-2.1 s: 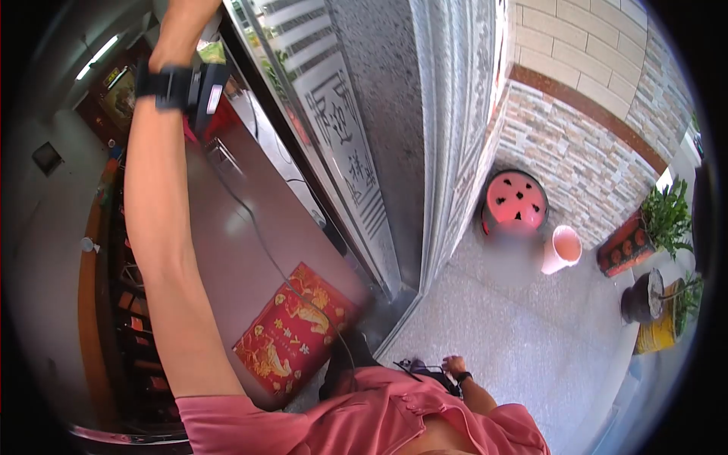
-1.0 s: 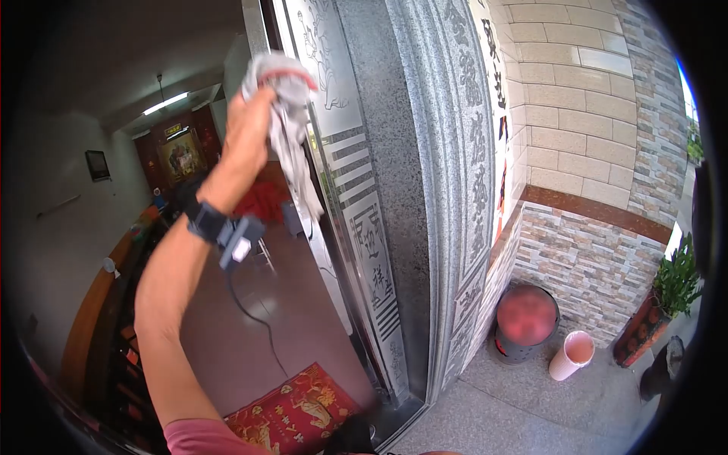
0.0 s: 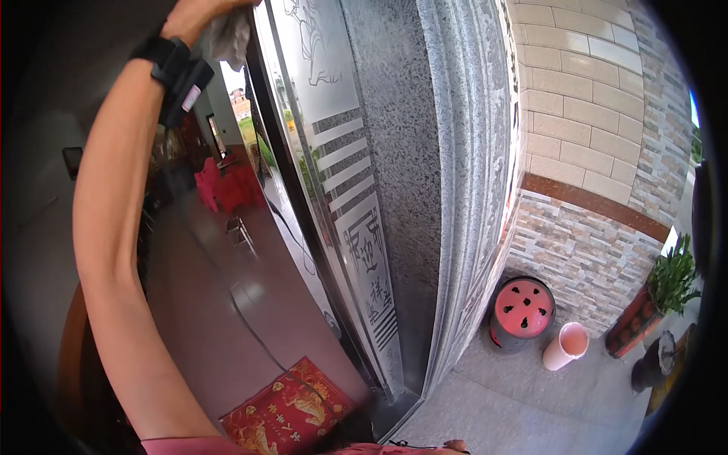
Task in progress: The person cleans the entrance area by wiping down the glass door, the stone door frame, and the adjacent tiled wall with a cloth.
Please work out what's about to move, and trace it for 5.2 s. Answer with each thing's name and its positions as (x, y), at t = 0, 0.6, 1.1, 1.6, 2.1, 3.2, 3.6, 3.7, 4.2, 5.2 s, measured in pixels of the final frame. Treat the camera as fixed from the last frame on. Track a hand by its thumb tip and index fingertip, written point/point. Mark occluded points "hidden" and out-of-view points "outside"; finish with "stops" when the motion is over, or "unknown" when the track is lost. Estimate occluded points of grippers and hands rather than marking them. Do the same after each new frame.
light grey cleaning cloth: (231, 36) (370, 164) (391, 299) (396, 325) (383, 401) (387, 316) (394, 345) (397, 352) (400, 372) (396, 399)
left hand: outside (359, 197)/(373, 166) (386, 319)/(392, 295) (384, 340)/(395, 321) (381, 403)/(383, 396) (379, 439)/(380, 436) outside outside outside outside
right hand: (440, 451)/(441, 450) outside outside outside (432, 433)/(430, 430) (378, 340)/(383, 320) (385, 363)/(396, 344) (386, 368)/(399, 351) (393, 382)/(405, 371) (393, 399)/(397, 400)

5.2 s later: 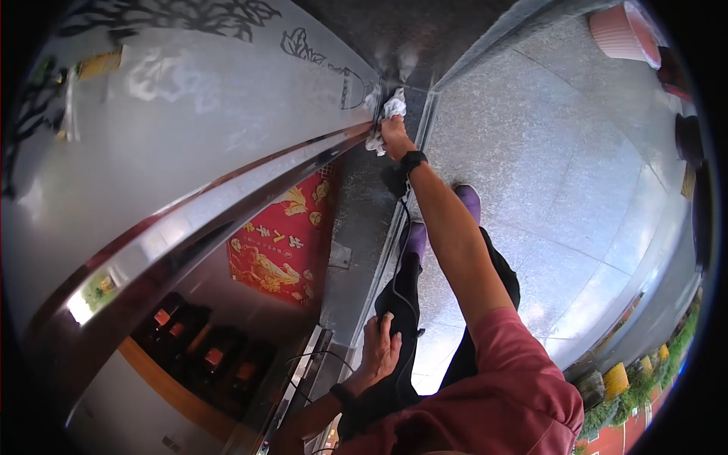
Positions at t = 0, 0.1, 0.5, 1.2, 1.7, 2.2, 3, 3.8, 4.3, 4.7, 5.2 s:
light grey cleaning cloth: (387, 117) (385, 121) (355, 136) hidden hidden hidden hidden (215, 330) (316, 286) (306, 353) (326, 428)
left hand: (398, 335)/(389, 315) (399, 337)/(390, 317) (394, 345)/(386, 328) (392, 350)/(389, 342) unknown
right hand: (382, 122)/(391, 118) (379, 125)/(386, 123) (349, 147)/(357, 146) unknown

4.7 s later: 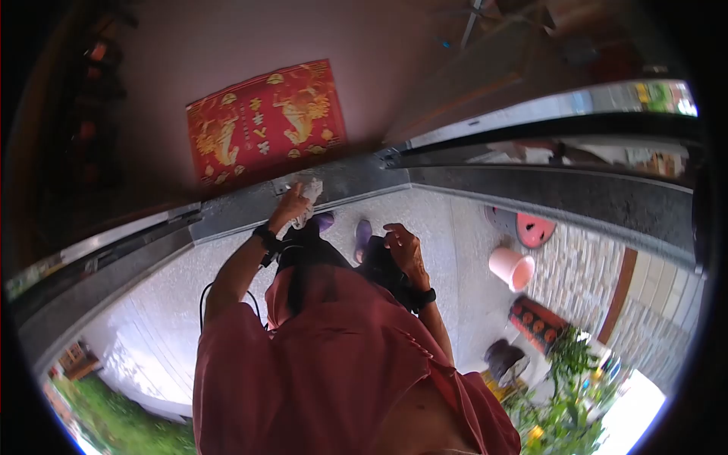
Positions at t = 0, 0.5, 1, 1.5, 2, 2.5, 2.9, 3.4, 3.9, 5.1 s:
light grey cleaning cloth: (307, 199) (324, 234) (326, 253) (258, 268) (248, 285) (262, 283) (241, 335) (213, 378) (209, 377) (192, 391)
left hand: (306, 200)/(301, 184) (334, 245)/(327, 221) (317, 257)/(312, 230) (257, 265)/(249, 250) (234, 300)/(226, 289) (253, 311)/(243, 300) (231, 346)/(225, 340) (208, 369)/(203, 363) (204, 380)/(207, 372) (189, 399)/(182, 388)
right hand: (393, 236)/(388, 229) (396, 233)/(390, 226) (337, 243)/(328, 230) (253, 280)/(255, 258) (251, 282)/(254, 264) (257, 281)/(254, 262) (237, 335)/(237, 317) (207, 379)/(205, 369) (203, 383)/(202, 372) (196, 392)/(189, 382)

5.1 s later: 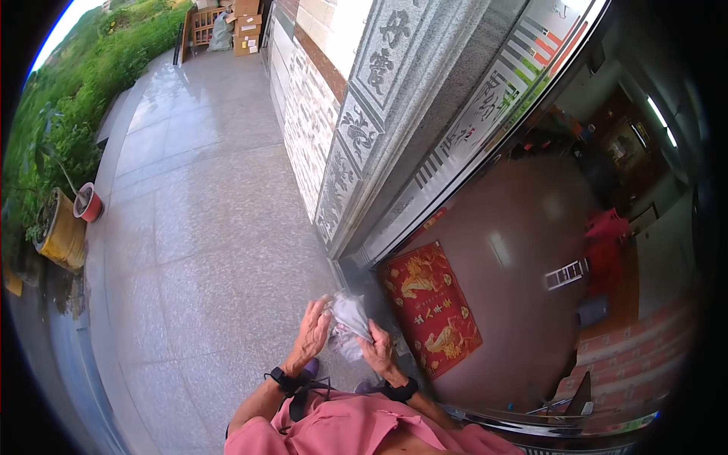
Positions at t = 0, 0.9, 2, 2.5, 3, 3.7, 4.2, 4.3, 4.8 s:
light grey cleaning cloth: (347, 324) (334, 264) (400, 48) hidden hidden (353, 75) (429, 12) outside (376, 112)
left hand: (331, 316)/(330, 300) (322, 264)/(338, 265) (398, 68)/(399, 41) unknown
right hand: (356, 335)/(363, 325) (335, 292)/(339, 273) (358, 218)/(360, 212) unknown

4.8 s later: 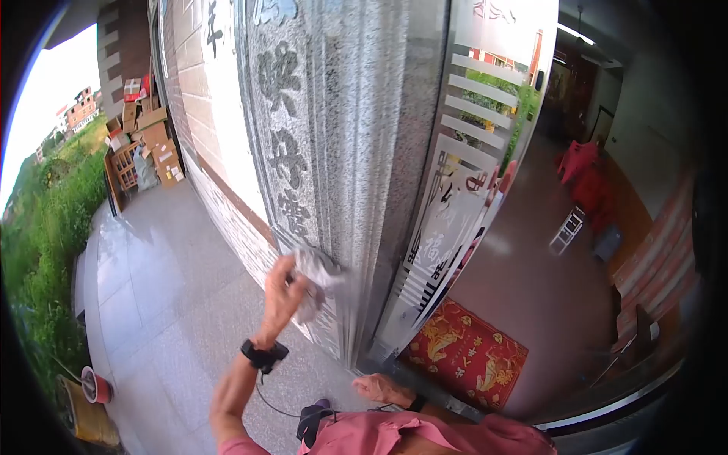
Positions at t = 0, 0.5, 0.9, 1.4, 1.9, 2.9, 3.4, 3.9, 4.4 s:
light grey cleaning cloth: (315, 281) (333, 266) (351, 250) (344, 162) (344, 228) (345, 299) (324, 242) (302, 294) (310, 243)
left hand: (302, 278)/(305, 258) outside (337, 276)/(342, 261) (325, 174)/(308, 153) unknown
right hand: (358, 389)/(354, 384) (368, 384)/(365, 379) (359, 391)/(357, 388) (377, 387)/(373, 382) unknown

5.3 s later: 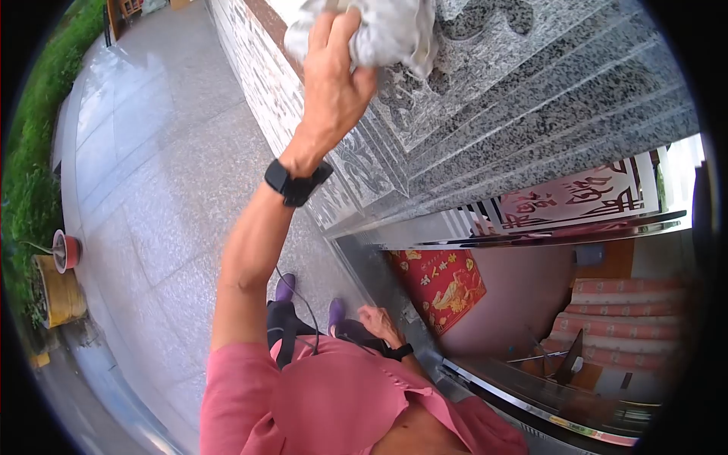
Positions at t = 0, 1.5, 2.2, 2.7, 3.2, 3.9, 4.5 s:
light grey cleaning cloth: (375, 31) (320, 75) (381, 218) (365, 186) (324, 98) (368, 135) hidden
left hand: (364, 54)/(364, 23) (316, 109)/(307, 84) (370, 235)/(370, 207) (362, 202)/(361, 178) (321, 113)/(321, 103) (357, 150)/(370, 134) unknown
right hand: (361, 316)/(360, 312) (359, 317)/(358, 314) (364, 322)/(362, 319) (360, 318)/(359, 315) (344, 307)/(345, 305) (328, 308)/(328, 307) (330, 286)/(330, 283)

